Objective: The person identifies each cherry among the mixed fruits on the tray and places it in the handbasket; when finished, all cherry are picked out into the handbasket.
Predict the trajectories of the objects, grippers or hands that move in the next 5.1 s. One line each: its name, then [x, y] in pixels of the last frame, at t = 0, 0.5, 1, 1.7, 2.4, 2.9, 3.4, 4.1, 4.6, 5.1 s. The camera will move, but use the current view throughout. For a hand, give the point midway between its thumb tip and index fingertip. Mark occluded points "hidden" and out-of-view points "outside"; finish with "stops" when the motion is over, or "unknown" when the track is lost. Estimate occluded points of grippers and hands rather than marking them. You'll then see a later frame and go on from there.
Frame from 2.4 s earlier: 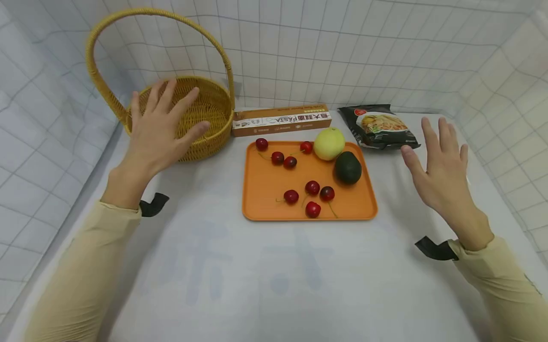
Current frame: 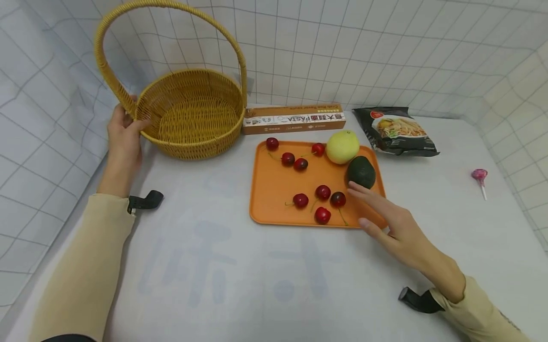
yellow wicker handbasket: [191, 112] [189, 116] [187, 126] [186, 132] [189, 137] [191, 140] stops
dark red cherry: [338, 199] [338, 199] [338, 209] [343, 213] [323, 186] [279, 153] [242, 147] [209, 146] stops
red cherry: [272, 143] [272, 143] [272, 143] [272, 143] [272, 143] [272, 143] [272, 143] [272, 143] [272, 143] [260, 162]
left hand: [134, 105] [132, 112] [129, 118] [132, 119] [131, 130] [132, 138] stops
right hand: [345, 206] [332, 212] [329, 217] [332, 215] [312, 190] [265, 152] [227, 147] [263, 127] [259, 145] [248, 162]

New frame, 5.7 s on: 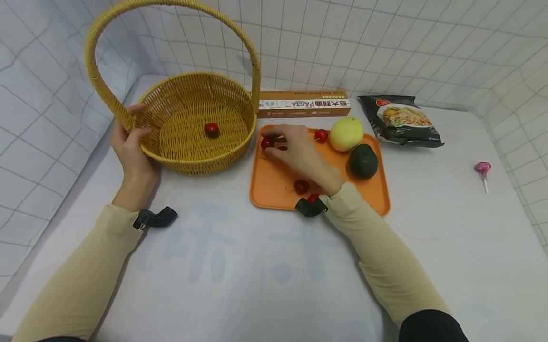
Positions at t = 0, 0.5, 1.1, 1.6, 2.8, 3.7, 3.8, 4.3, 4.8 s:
red cherry: [267, 143] [268, 125] [236, 142] [211, 113] stops
red cherry: [283, 146] [283, 146] [283, 146] [283, 146] [278, 152] [277, 129] [276, 128] [251, 122] [232, 133]
right hand: [255, 141] [257, 124] [237, 132] [261, 126] [267, 156] [264, 132] [263, 130] [239, 125] [232, 127]

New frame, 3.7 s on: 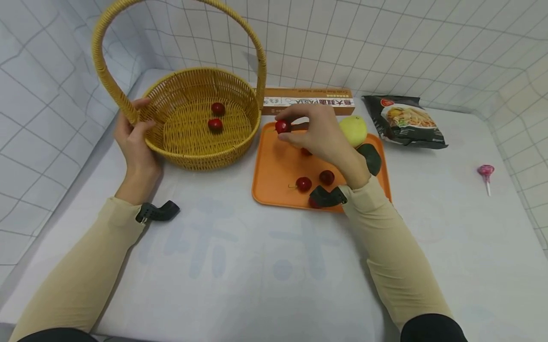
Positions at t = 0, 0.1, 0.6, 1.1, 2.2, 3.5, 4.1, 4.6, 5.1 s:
red cherry: [283, 126] [282, 125] [257, 118] [237, 130] [225, 99] stops
red cherry: [306, 151] [306, 151] hidden hidden hidden [275, 158] [278, 142] [235, 125] [211, 150]
right hand: [269, 129] [267, 128] [244, 122] [237, 124] [290, 140] [264, 159] [267, 144] [229, 124] [201, 136]

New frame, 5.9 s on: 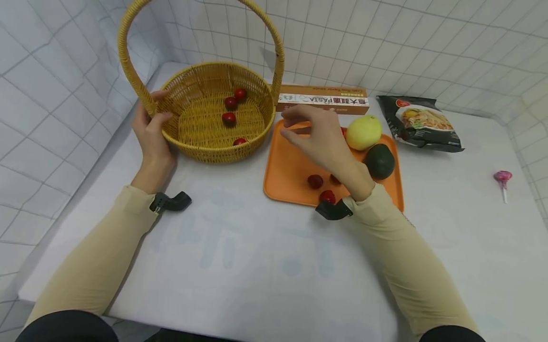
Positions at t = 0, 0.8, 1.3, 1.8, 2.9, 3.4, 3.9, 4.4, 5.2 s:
red cherry: [315, 181] [315, 181] [316, 175] [314, 172] [266, 116] [255, 132] stops
bright red cherry: [344, 132] [344, 132] [344, 132] [344, 132] [344, 132] [344, 132] [344, 132] [344, 132] [324, 141]
right hand: [274, 124] [299, 172] [304, 175] [302, 174] [253, 117] [275, 121] [302, 127] [316, 129] [311, 141]

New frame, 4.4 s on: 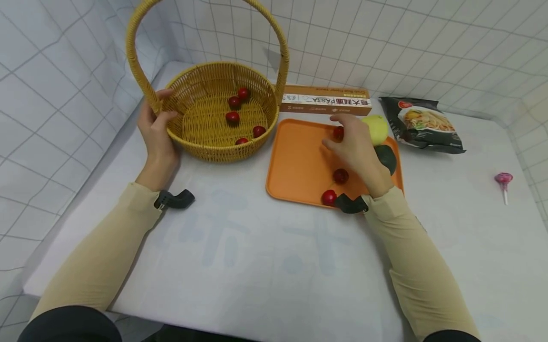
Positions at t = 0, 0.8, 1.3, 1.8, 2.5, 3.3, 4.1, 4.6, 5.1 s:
bright red cherry: [338, 133] [327, 141] [310, 123] [265, 117] [226, 136] stops
right hand: [319, 130] [314, 141] [296, 123] [251, 117] [230, 122] [296, 147] [333, 163] [328, 177] [326, 171]

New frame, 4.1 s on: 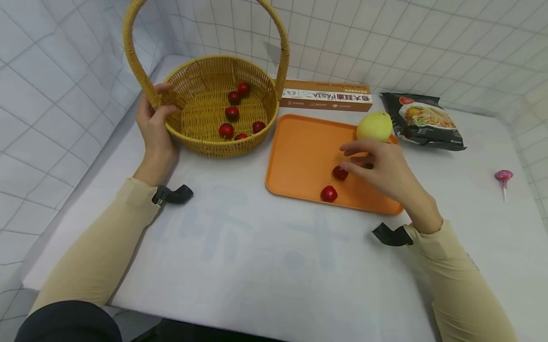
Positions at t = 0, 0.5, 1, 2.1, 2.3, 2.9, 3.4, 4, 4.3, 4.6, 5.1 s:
red cherry: [340, 172] [339, 172] [338, 165] [255, 108] [245, 104] [220, 99] stops
right hand: [333, 159] [327, 174] [326, 168] [241, 108] [230, 104] [227, 92] [257, 106] [286, 143] [297, 156] [310, 167] [317, 185]

